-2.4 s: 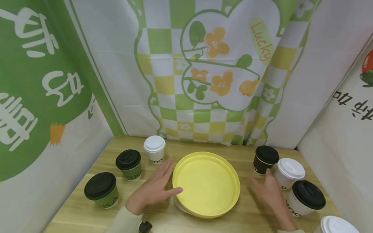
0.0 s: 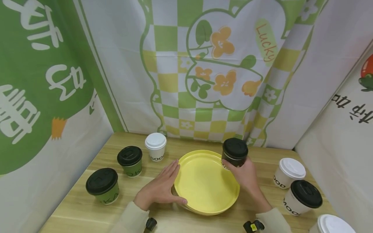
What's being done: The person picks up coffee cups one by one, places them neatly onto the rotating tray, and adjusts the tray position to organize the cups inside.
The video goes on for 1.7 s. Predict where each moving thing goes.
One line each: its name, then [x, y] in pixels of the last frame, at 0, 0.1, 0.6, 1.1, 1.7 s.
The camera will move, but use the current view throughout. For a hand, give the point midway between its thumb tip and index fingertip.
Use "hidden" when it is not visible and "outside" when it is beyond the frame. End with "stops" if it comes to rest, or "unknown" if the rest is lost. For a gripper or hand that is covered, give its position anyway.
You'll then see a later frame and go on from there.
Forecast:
dark cup with black lid: [234, 154] [228, 157] [204, 170] [190, 177] [189, 178]
right hand: [222, 155] [217, 159] [193, 171] [179, 178] [179, 179]

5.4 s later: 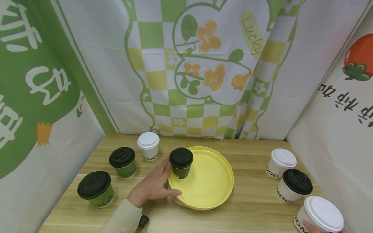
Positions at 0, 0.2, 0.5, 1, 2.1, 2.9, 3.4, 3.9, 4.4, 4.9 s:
white cup with white lid: hidden hidden [301, 205] [263, 188] [192, 183] [185, 183] [184, 185] [186, 179] stops

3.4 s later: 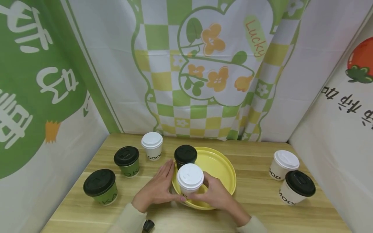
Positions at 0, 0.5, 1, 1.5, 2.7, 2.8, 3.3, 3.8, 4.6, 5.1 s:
white cup with black lid: [296, 188] [296, 188] [296, 188] [296, 188] [298, 187] [298, 187] [294, 188] [278, 184] [234, 172] [207, 177]
right hand: [186, 182] [215, 173] [263, 161] [300, 171] [287, 185] [288, 186] [284, 186] [268, 181] [223, 171] [198, 176]

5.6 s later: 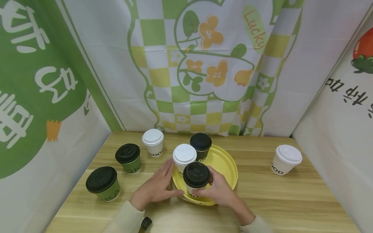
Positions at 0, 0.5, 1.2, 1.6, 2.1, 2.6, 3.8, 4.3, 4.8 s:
white cup with black lid: [196, 180] [194, 180] [183, 163] stops
white cup with white lid: [286, 160] [286, 160] [286, 160] [286, 160] [286, 160] [286, 160] [285, 160] [272, 159] [245, 164]
right hand: [189, 178] [187, 179] [218, 176] [247, 178] [277, 175] [277, 166] [274, 159] [260, 159] [235, 163]

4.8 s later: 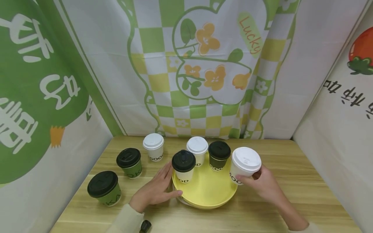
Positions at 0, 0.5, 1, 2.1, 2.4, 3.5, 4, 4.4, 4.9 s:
white cup with white lid: [244, 166] [217, 171] [208, 173] [205, 171] stops
right hand: [234, 166] [208, 171] [201, 172] [198, 172] [204, 175] [224, 177] unknown

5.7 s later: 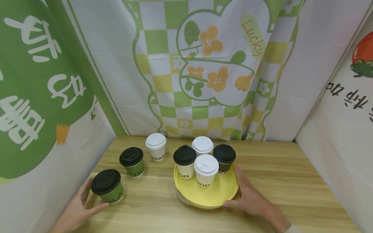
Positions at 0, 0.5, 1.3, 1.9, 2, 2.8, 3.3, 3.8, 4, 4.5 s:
green cup with black lid: [108, 186] [109, 187] [112, 186] [146, 175] [153, 171] [177, 161] [181, 165] stops
left hand: [96, 185] [107, 184] [111, 183] [143, 172] [150, 168] [174, 159] [178, 163] [178, 165] [178, 165] [175, 165]

